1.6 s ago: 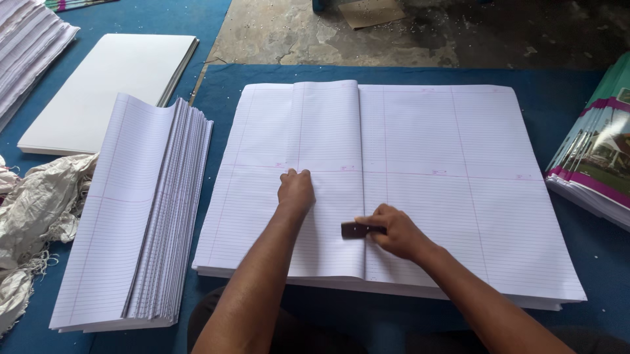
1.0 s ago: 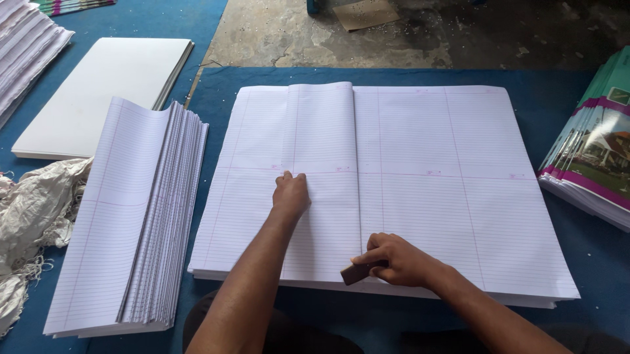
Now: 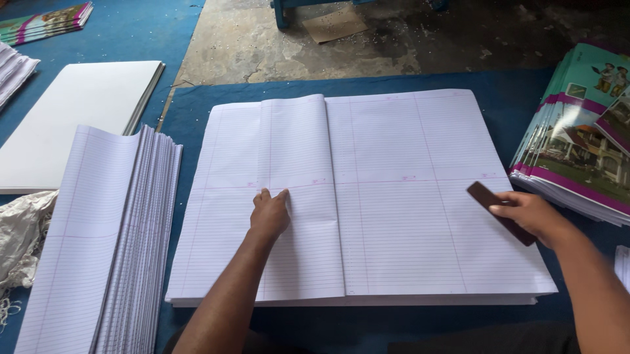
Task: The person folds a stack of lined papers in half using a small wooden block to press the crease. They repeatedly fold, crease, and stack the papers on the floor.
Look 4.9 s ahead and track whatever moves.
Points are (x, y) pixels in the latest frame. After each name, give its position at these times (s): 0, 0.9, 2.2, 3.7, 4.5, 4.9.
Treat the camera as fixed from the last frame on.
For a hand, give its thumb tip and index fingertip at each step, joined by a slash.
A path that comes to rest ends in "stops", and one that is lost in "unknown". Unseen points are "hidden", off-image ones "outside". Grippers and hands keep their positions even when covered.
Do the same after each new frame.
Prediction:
small dark wooden block: (501, 212) (549, 248) (543, 236) stops
narrow folded bundle of lined paper: (300, 192) (297, 193) (371, 177) (231, 187) (77, 239) (80, 249)
left hand: (277, 210)/(286, 188) (340, 217)/(318, 187) (347, 165)/(348, 145) (203, 199)/(186, 176) (49, 263)/(30, 240) (56, 272)/(34, 252)
right hand: (491, 211)/(491, 201) (536, 228)/(545, 229) (403, 195)/(393, 207) (246, 221)/(259, 200) (85, 291)/(110, 260) (96, 298)/(123, 260)

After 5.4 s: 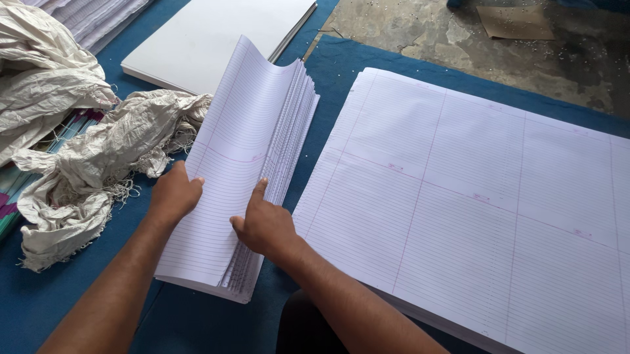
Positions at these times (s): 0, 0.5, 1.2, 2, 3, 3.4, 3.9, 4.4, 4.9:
narrow folded bundle of lined paper: (225, 165) (230, 170) (236, 151) (236, 151) (236, 151) hidden hidden hidden hidden
wide bundle of lined paper sheets: (515, 212) (515, 212) (515, 212) (515, 212) (515, 212) (512, 211) (528, 212) (524, 211) (518, 211)
left hand: (200, 181)/(186, 173) (201, 183)/(186, 175) (315, 162)/(316, 160) (472, 251)/(471, 244) (602, 312)/(605, 297) outside outside stops
right hand: (232, 219)/(268, 182) (235, 225)/(272, 187) (324, 197)/(328, 182) (499, 257)/(504, 257) outside outside outside outside outside

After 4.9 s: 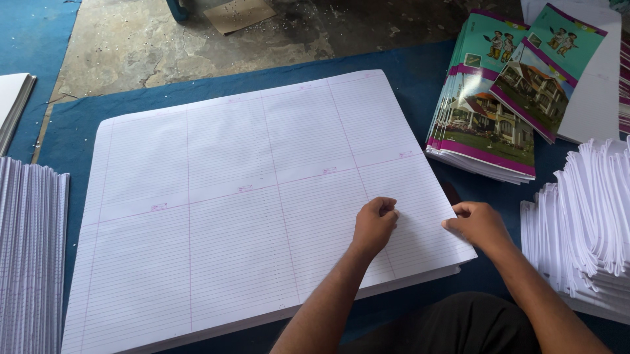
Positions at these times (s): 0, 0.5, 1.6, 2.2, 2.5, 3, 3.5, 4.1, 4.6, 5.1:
wide bundle of lined paper sheets: (275, 192) (275, 191) (281, 185) (284, 182) (286, 180) (282, 185) stops
left hand: (396, 211)/(394, 204) (396, 212)/(394, 205) (374, 160)/(386, 165) (351, 149)/(365, 152) (352, 147)/(368, 151) (396, 148)/(373, 148) (398, 151)/(375, 148) (400, 161)/(395, 148) (404, 156)/(394, 150) (399, 163)/(380, 143)
right hand: (443, 224)/(449, 217) (444, 219)/(451, 217) (427, 263)/(446, 268) (445, 265)/(463, 268) (447, 266)/(463, 268) (445, 269)/(462, 272) stops

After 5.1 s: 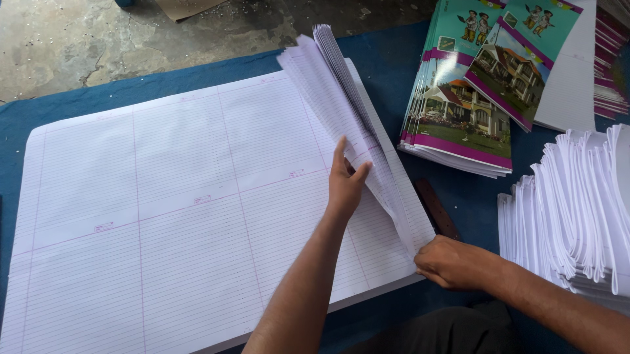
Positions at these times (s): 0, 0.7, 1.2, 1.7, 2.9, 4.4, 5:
wide bundle of lined paper sheets: (238, 200) (236, 200) (237, 200) (236, 200) (234, 201) (224, 209) (158, 227)
left hand: (367, 164)/(347, 142) (365, 160)/(369, 163) (362, 161)/(365, 168) (363, 160)/(366, 166) (374, 151)/(370, 154) (160, 229)/(159, 234) (70, 251)/(67, 253)
right hand: (416, 275)/(433, 278) (416, 275)/(432, 277) (419, 273)/(438, 259) (381, 149)/(378, 162) (401, 166)/(406, 171) (258, 222)/(268, 177) (221, 232)/(234, 183)

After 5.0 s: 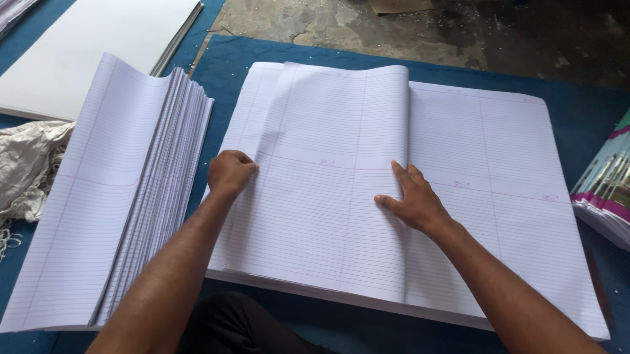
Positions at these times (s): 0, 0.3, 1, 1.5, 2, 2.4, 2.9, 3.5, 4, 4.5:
small dark wooden block: (597, 285) (597, 285) (597, 285) (597, 285) (597, 285) (597, 285) (597, 285) (597, 285) (597, 285) (579, 286)
wide bundle of lined paper sheets: (325, 175) (308, 174) (301, 174) stops
left hand: (257, 166)/(252, 167) (231, 165)/(226, 168) (222, 165)/(217, 167) (220, 166)/(216, 166) (218, 166)/(218, 167) (252, 161)/(252, 146) (341, 206)/(338, 159) (337, 208)/(338, 162) (334, 207)/(339, 159) (334, 206)/(340, 156)
right hand: (376, 200)/(397, 164) (362, 197)/(383, 161) (356, 195)/(374, 162) (368, 174)/(385, 152) (359, 179)/(379, 151) (359, 181)/(378, 150) (353, 182)/(385, 151) (408, 191)/(431, 165) (535, 215)/(538, 204) (574, 272)/(585, 269)

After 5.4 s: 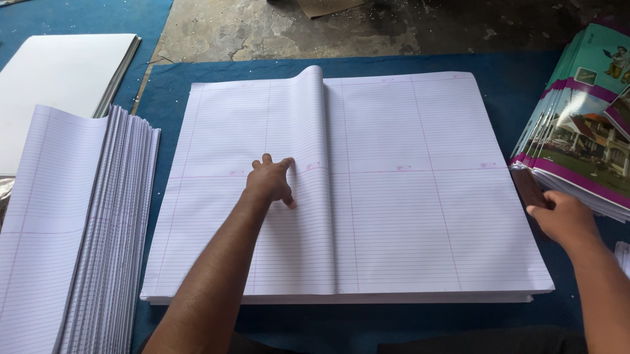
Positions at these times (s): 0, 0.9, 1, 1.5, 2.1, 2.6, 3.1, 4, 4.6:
small dark wooden block: (533, 199) (344, 182) (328, 183) (323, 192) (323, 144) (320, 107) (321, 82) (321, 100) (317, 143)
left hand: (293, 210)/(291, 161) (295, 209)/(291, 162) (295, 209)/(291, 161) (294, 209)/(291, 160) (293, 208)/(290, 160) (292, 207)/(290, 158) (292, 206)/(289, 156) (291, 206)/(290, 155) (291, 207)/(278, 164)
right hand: (533, 211)/(542, 205) (362, 188)/(343, 166) (345, 189)/(326, 169) (344, 198)/(325, 184) (345, 154)/(328, 136) (338, 119)/(329, 101) (336, 96)/(334, 76) (337, 111)/(329, 93) (336, 151)/(321, 133)

